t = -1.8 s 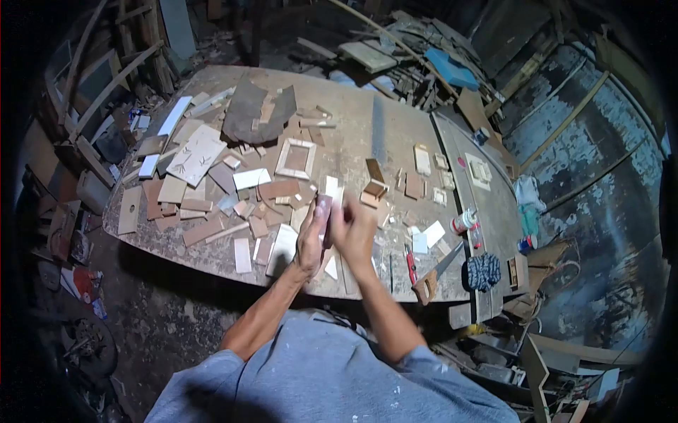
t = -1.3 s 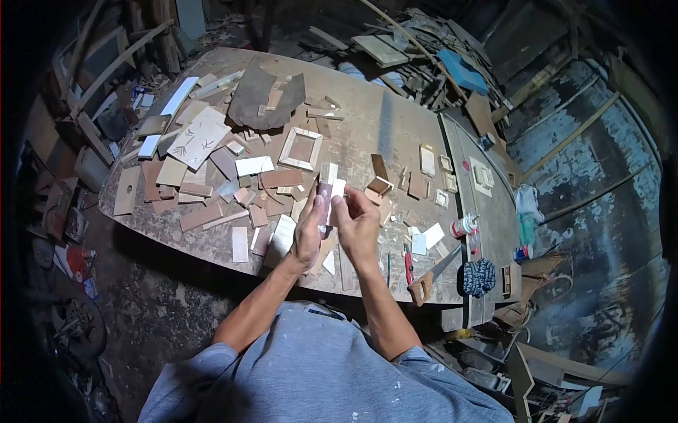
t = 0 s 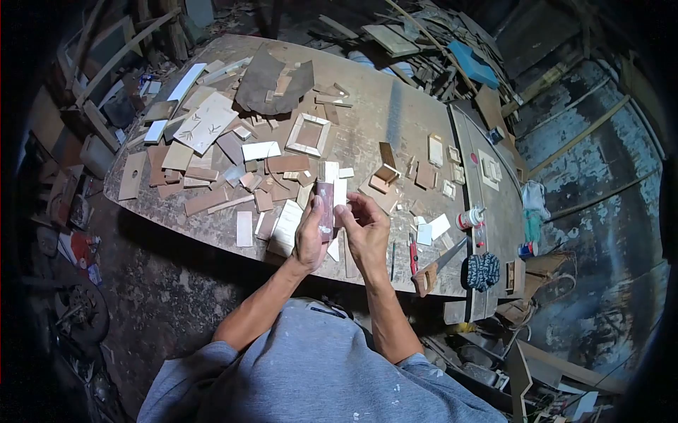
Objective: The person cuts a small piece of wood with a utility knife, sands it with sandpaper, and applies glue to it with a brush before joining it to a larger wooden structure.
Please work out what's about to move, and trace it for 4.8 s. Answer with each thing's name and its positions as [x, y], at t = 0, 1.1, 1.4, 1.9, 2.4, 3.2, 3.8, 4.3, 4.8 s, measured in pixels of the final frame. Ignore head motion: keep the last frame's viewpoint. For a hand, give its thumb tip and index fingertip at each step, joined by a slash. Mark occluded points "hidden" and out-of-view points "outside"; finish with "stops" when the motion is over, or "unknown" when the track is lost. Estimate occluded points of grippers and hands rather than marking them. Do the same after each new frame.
sanding block wrapped in maroon sandpaper: [326, 201] [288, 202] [279, 198] [291, 184] [287, 182] [289, 174] [283, 173] [281, 175] [278, 171]
small pale wood strip: [340, 199] [319, 203] [294, 206] [302, 192] [322, 182] [303, 167] [290, 180] [286, 193] [284, 189]
left hand: [316, 196]/[335, 188] [272, 193]/[296, 189] [267, 193]/[288, 181] [277, 186]/[297, 174] [269, 179]/[293, 171] [280, 174]/[300, 159] [267, 177]/[291, 169] [264, 179]/[288, 173] [262, 174]/[285, 166]
right hand: [341, 207]/[345, 195] [316, 208]/[330, 178] [293, 214]/[304, 180] [300, 206]/[307, 175] [324, 183]/[344, 167] [306, 178]/[305, 164] [296, 204]/[289, 174] [290, 214]/[285, 184] [286, 208]/[282, 183]

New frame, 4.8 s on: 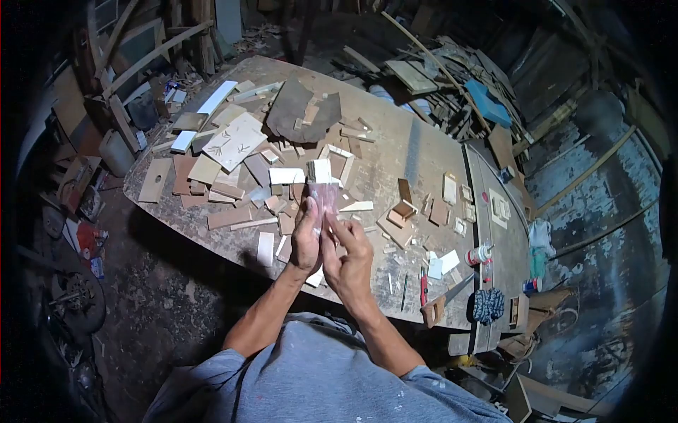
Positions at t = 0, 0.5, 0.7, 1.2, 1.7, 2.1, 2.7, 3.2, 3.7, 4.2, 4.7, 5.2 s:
sanding block wrapped in maroon sandpaper: [322, 199] [315, 195] [314, 194] [307, 195] [313, 204] [308, 203] [314, 193] [311, 194] [317, 198] [308, 197] stops
small pale wood strip: [328, 216] hidden hidden hidden hidden [337, 207] [331, 201] [354, 183] [334, 208] [320, 204] stops
left hand: [308, 200]/[328, 195] [299, 195]/[321, 192] [303, 198]/[324, 193] [298, 198]/[317, 190] [308, 207]/[322, 196] [292, 198]/[316, 190] [295, 185]/[318, 180] [293, 185]/[317, 183] [295, 189]/[321, 186] [289, 193]/[312, 185] [288, 195]/[314, 189] [290, 193]/[318, 188]
right hand: [329, 233]/[328, 210] [324, 225]/[322, 205] [325, 214]/[325, 192] [315, 203]/[317, 184] [325, 194]/[324, 180] [341, 203]/[337, 188] [333, 219]/[320, 193] [353, 185]/[359, 167] [337, 208]/[344, 206] [327, 228]/[323, 211] [321, 236]/[315, 207] [316, 220]/[314, 196]

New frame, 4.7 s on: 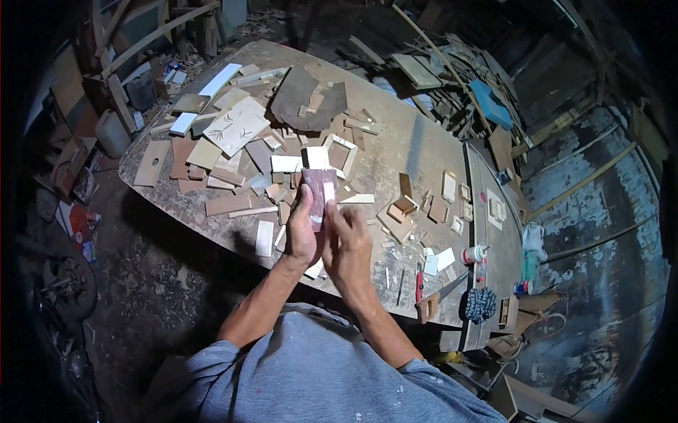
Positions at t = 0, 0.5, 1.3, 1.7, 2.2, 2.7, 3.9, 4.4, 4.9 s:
sanding block wrapped in maroon sandpaper: [318, 190] [325, 190] [334, 193] [338, 194] [341, 193] [343, 200] [356, 224] [358, 215] [362, 224]
small pale wood strip: [329, 199] [330, 197] [350, 208] [368, 203] [371, 216] [367, 227] [379, 237] [379, 231] [384, 236]
left hand: [300, 187]/[326, 182] [303, 186]/[332, 182] [317, 186]/[337, 178] [325, 188]/[344, 181] [328, 188]/[346, 182] [332, 194]/[348, 197] [349, 213]/[363, 215] [349, 205]/[366, 209] [357, 210]/[369, 212]
right hand: [333, 232]/[330, 202] [329, 215]/[330, 191] [351, 215]/[351, 200] [360, 198]/[361, 193] [356, 207]/[353, 212] [360, 212]/[355, 216] [372, 226]/[366, 233] [366, 223]/[363, 227] [374, 224]/[367, 234]

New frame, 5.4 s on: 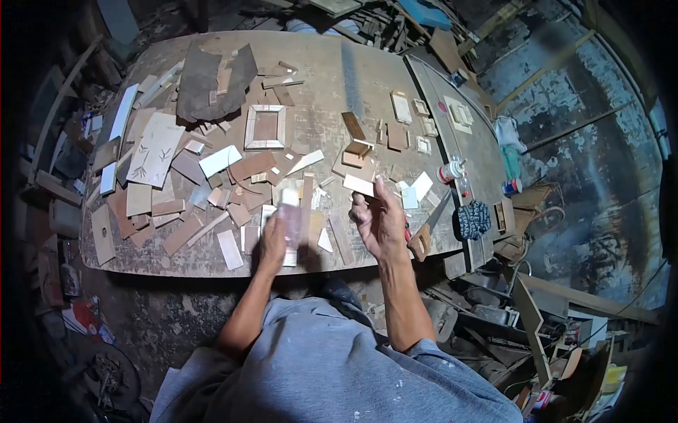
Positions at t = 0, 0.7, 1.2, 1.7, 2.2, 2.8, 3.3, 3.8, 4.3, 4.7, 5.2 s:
sanding block wrapped in maroon sandpaper: [288, 220] [273, 227] stops
small pale wood strip: [361, 186] [378, 187] [381, 163] [369, 139] [367, 140] stops
left hand: [278, 213]/[291, 215] [366, 192]/[360, 179] [371, 163]/[369, 155] [359, 141]/[360, 133] [358, 143]/[357, 135] [357, 142]/[357, 136] [359, 144]/[359, 137] [358, 143]/[360, 135] [359, 142]/[361, 136] [355, 139]/[352, 142] [356, 139]/[353, 141]
right hand: [380, 178]/[367, 186] [385, 190]/[381, 180] [395, 173]/[392, 164] [380, 148]/[379, 140] [379, 148]/[378, 141] [378, 148]/[377, 140] [378, 150]/[377, 141] [378, 148]/[377, 140] [378, 147]/[376, 141] [378, 148]/[377, 140] [379, 151]/[377, 146]

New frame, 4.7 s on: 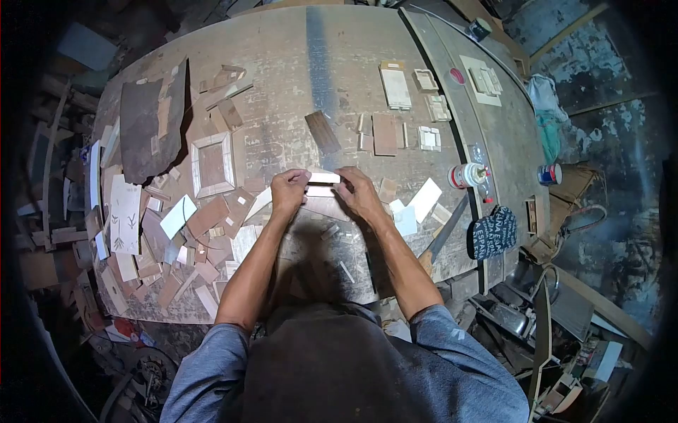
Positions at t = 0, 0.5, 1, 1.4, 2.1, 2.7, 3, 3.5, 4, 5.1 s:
small pale wood strip: [323, 178] [323, 178] [323, 178] [324, 178] [324, 177] [325, 177] [324, 177] [325, 176] [301, 276] [236, 294]
left hand: [308, 174]/[308, 174] [309, 174]/[307, 174] [307, 174]/[305, 174] [306, 178]/[305, 172] [307, 176]/[307, 174] [305, 177]/[304, 173] [299, 185]/[295, 167] [310, 184]/[309, 169] [262, 287]/[261, 279] [238, 310]/[233, 287]
right hand: [339, 186]/[338, 172] [343, 185]/[343, 175] [341, 183]/[342, 174] [342, 183]/[343, 175] [341, 181]/[340, 175] [340, 185]/[343, 173] [346, 188]/[347, 169] [343, 185]/[341, 169] [304, 277]/[300, 273] [236, 303]/[238, 299]

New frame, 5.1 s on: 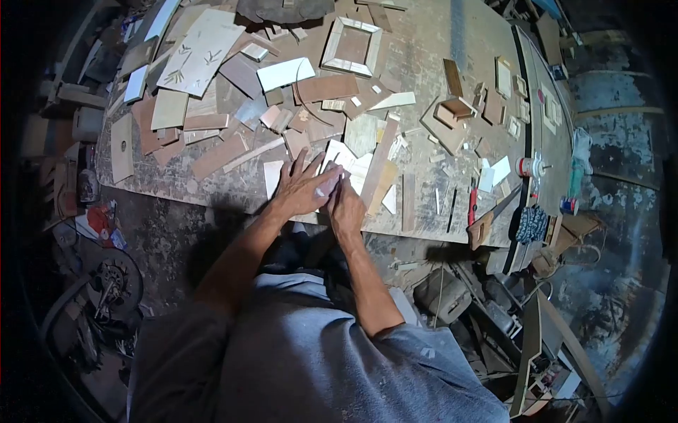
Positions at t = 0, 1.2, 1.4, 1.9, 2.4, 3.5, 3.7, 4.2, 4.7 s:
sanding block wrapped in maroon sandpaper: [327, 181] [338, 192] [338, 192] [338, 192] [338, 192] hidden hidden hidden hidden
small pale wood strip: [341, 178] [374, 230] [381, 243] [397, 255] [454, 220] [483, 117] [474, 110] [472, 102] [470, 106]
left hand: [326, 200]/[336, 169] [352, 204]/[361, 188] [380, 233]/[386, 213] [400, 247]/[404, 227] [448, 222]/[454, 195] [474, 111]/[470, 99] [464, 107]/[462, 97] [462, 97]/[463, 90] [458, 102]/[461, 94]
right hand: [337, 189]/[341, 184] [382, 223]/[372, 220] [396, 237]/[382, 235] [408, 265]/[396, 253] [450, 238]/[461, 223] [491, 131]/[491, 121] [486, 123]/[485, 116] [481, 115]/[480, 108] [480, 120]/[480, 112]

